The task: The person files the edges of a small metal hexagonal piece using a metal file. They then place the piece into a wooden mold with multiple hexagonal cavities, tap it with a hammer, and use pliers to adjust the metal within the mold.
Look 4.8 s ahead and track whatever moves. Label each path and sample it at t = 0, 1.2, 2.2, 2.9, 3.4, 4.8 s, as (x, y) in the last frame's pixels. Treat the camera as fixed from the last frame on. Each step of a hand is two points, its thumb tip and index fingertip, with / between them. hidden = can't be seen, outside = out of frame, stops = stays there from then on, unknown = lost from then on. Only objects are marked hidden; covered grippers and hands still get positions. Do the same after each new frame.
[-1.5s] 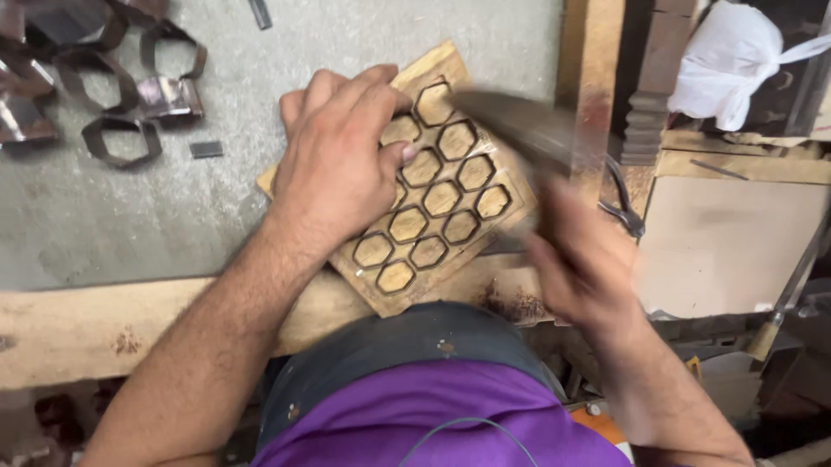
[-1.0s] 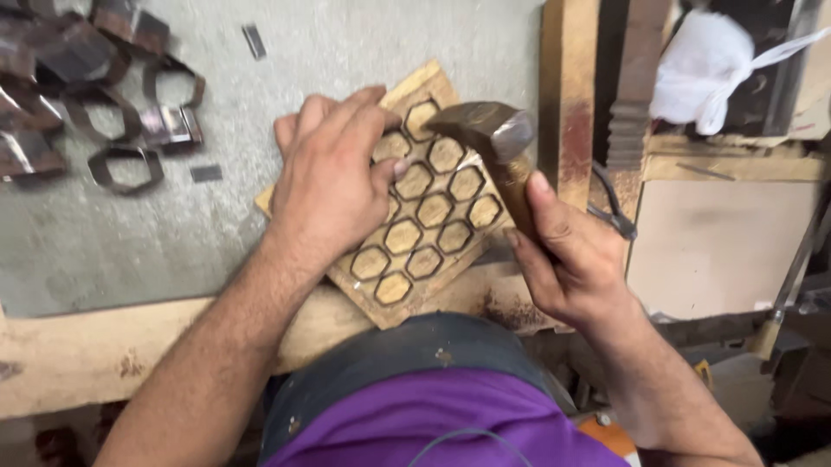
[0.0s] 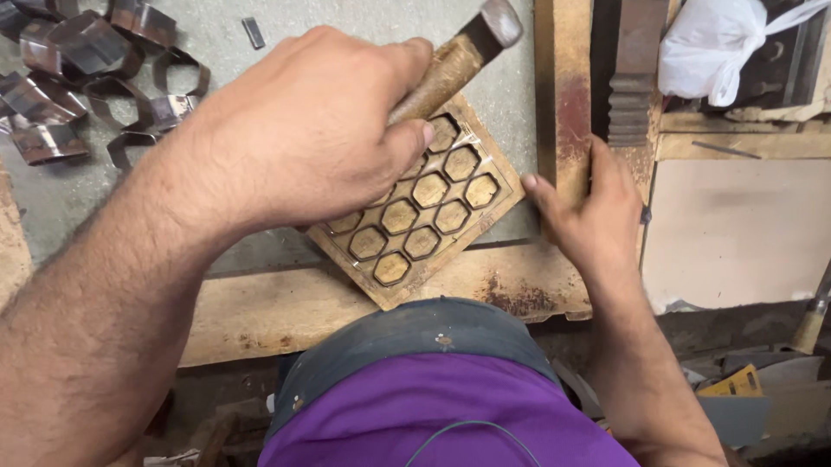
wooden mold with hexagonal cavities: (405, 192) (405, 192) (405, 192) (398, 185) (397, 200) (421, 112)
hammer with wooden handle: (435, 84) (382, 132) (557, 265) (706, 236) (688, 223) (688, 223)
long wooden block with red stain: (565, 104) (594, 106) (674, 278) stops
dark metal pliers: (645, 214) (645, 214) (645, 214) (645, 214) (601, 195) (218, 249)
left hand: (421, 127)/(404, 79) (382, 180)/(377, 100) (542, 307)/(530, 248) (351, 190)/(308, 140) (368, 253)/(310, 203) (386, 220)/(364, 187)
right hand: (534, 178)/(595, 137) (582, 238)/(661, 124) (611, 261)/(564, 212) (689, 236)/(717, 225) (597, 212)/(613, 173) (484, 220)/(475, 220)

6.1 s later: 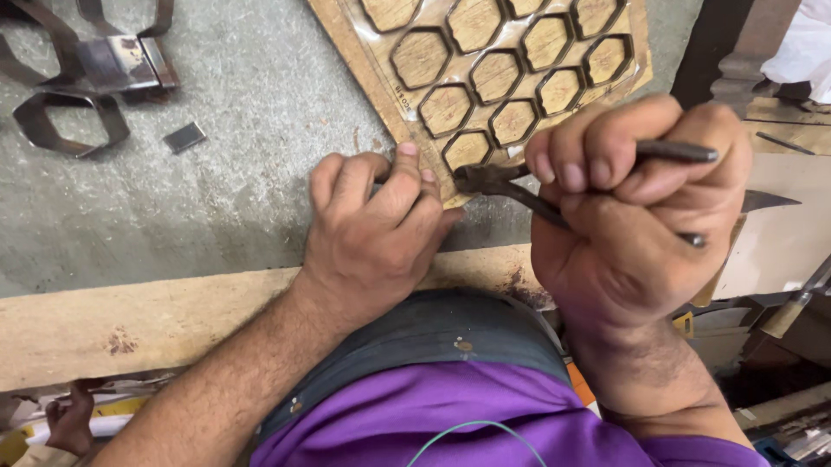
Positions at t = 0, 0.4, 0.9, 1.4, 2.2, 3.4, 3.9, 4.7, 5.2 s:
wooden mold with hexagonal cavities: (483, 54) (484, 50) (486, 46) (481, 47) (489, 51) (510, 70) stops
dark metal pliers: (571, 184) (618, 173) (591, 155) (576, 157) (586, 146) (593, 218) (591, 231) (591, 213) (611, 216)
right hand: (580, 197)/(643, 202) (631, 211)/(700, 138) (605, 203)/(663, 175) (593, 170)/(657, 162) (627, 148)/(677, 121) (600, 209)/(653, 190) (606, 205)/(648, 185) (605, 226)/(666, 215) (620, 235)/(674, 211)

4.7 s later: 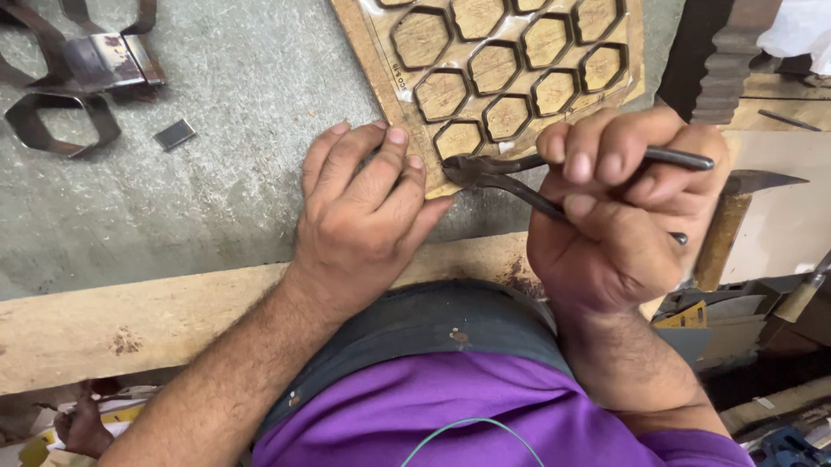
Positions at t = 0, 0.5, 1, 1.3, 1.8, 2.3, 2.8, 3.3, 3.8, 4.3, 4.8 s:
wooden mold with hexagonal cavities: (493, 47) (491, 49) (489, 51) (496, 52) (489, 40) (508, 44) (504, 164) (497, 126) (488, 117) stops
dark metal pliers: (565, 179) (581, 179) (610, 194) (575, 241) (602, 231) (660, 222) (694, 140) (603, 26) (562, 22) (554, 20) (548, 23)
left hand: (445, 206)/(420, 167) (446, 207)/(421, 165) (447, 209)/(424, 165) (444, 211)/(422, 164) (445, 218)/(425, 171) (407, 187)/(392, 147) (404, 73)/(420, 40) (434, 107)/(408, 58) (422, 97)/(419, 53) (419, 101)/(416, 47) (404, 99)/(422, 59)
right hand: (598, 206)/(656, 190) (612, 215)/(663, 185) (643, 217)/(713, 213) (633, 287)/(662, 292) (634, 252)/(661, 246) (702, 222)/(756, 231) (743, 147)/(812, 134) (643, 56)/outside (600, 41)/outside (597, 31)/outside (583, 45)/outside

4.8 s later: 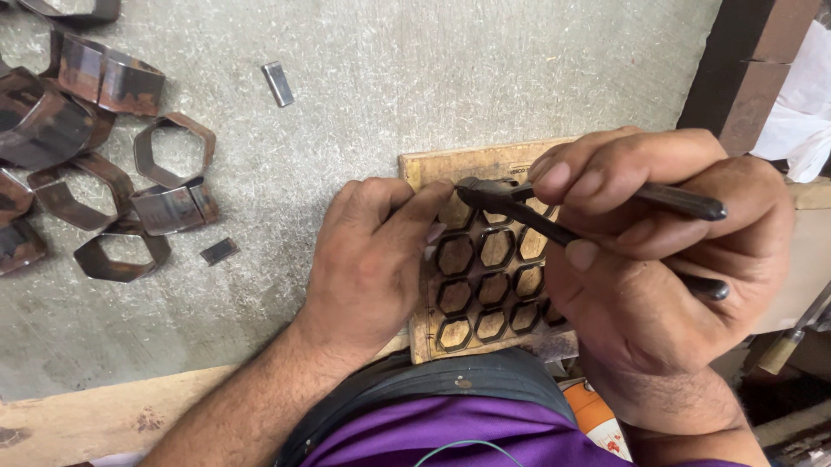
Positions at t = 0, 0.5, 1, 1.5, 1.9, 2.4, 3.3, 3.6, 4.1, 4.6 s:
wooden mold with hexagonal cavities: (504, 249) (503, 248) (503, 249) (497, 252) (510, 242) (510, 239) stops
dark metal pliers: (569, 218) (565, 216) (565, 218) (545, 239) (568, 154) (551, 168) (610, 167) (588, 201) (547, 247) (574, 232)
left hand: (429, 220)/(447, 191) (435, 223)/(440, 184) (429, 221)/(451, 192) (420, 212)/(432, 176) (429, 220)/(435, 182) (413, 251)/(415, 173) (421, 241)/(424, 166) (424, 239)/(425, 167) (424, 239)/(421, 169) (431, 241)/(423, 170)
right hand: (598, 233)/(667, 230) (591, 236)/(679, 216) (585, 227)/(676, 220) (544, 221)/(584, 240) (577, 124)/(563, 147) (563, 145)/(534, 159) (659, 183)/(738, 113) (625, 237)/(704, 173) (564, 291)/(640, 307) (589, 277)/(696, 251)

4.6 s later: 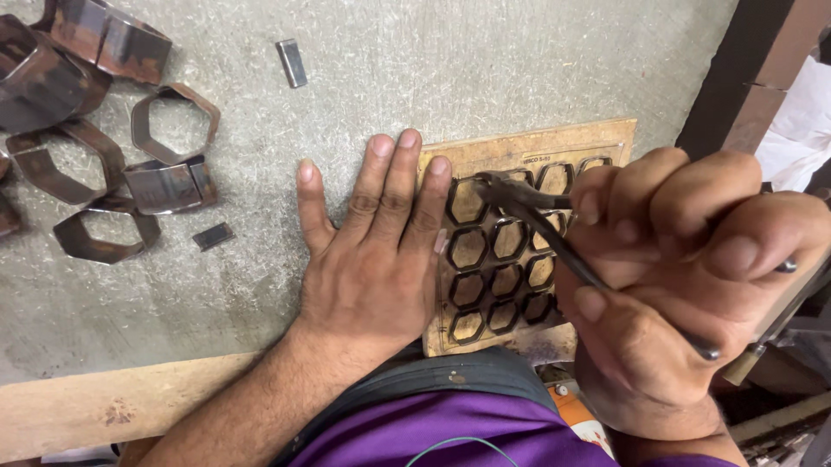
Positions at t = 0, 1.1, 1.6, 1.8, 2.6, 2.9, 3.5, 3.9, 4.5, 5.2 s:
wooden mold with hexagonal cavities: (517, 240) (520, 242) (521, 241) (518, 240) (502, 229) (499, 219) (484, 209) outside stops
hammer with wooden handle: (711, 280) (711, 280) (711, 280) (711, 280) (711, 280) (711, 280) (711, 280) (699, 291) (708, 306) (766, 313)
long wooden block with red stain: (633, 403) (633, 403) (633, 403) (633, 403) (633, 403) (633, 403) (633, 403) (633, 403) (727, 385) (746, 350)
dark metal pliers: (584, 240) (605, 187) (593, 200) (589, 199) (602, 197) (760, 270) (639, 311) (624, 306) stops
left hand: (436, 240)/(435, 167) (434, 239)/(436, 165) (450, 244)/(434, 167) (455, 241)/(433, 169) (439, 239)/(443, 165) (443, 242)/(440, 167) (451, 231)/(451, 159) (476, 331)/(466, 277) (688, 393)/(683, 357) (714, 333)/(699, 324)
right hand: (605, 286)/(719, 265) (634, 216)/(765, 60) (619, 183)/(641, 183) (604, 163)/(608, 196) (649, 183)/(640, 199) outside (638, 321)/(652, 304) (690, 343)/(735, 339) (738, 352)/(755, 341) outside

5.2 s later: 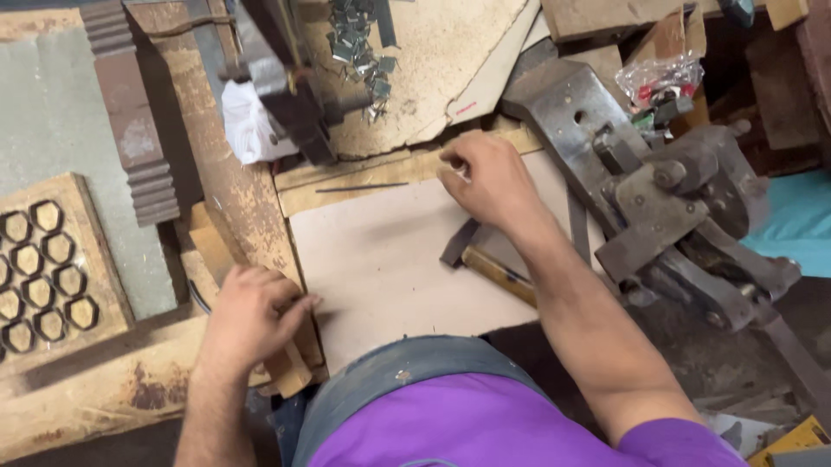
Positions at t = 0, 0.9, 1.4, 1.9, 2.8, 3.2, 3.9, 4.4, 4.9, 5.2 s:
long wooden block with red stain: (247, 298) (245, 229) stops
left hand: (316, 302)/(298, 299) (364, 270)/(349, 269) (378, 272)/(366, 275) (364, 269)/(350, 271) (363, 257)/(348, 262) (363, 257)/(347, 258) stops
right hand: (444, 171)/(448, 155) (362, 22)/(358, 15) (366, 34)/(369, 23) outside (352, 24)/(352, 16) (374, 21)/(366, 10) (406, 26)/(404, 23) (367, 34)/(365, 34) (389, 53)/(373, 46) (403, 49)/(385, 51)

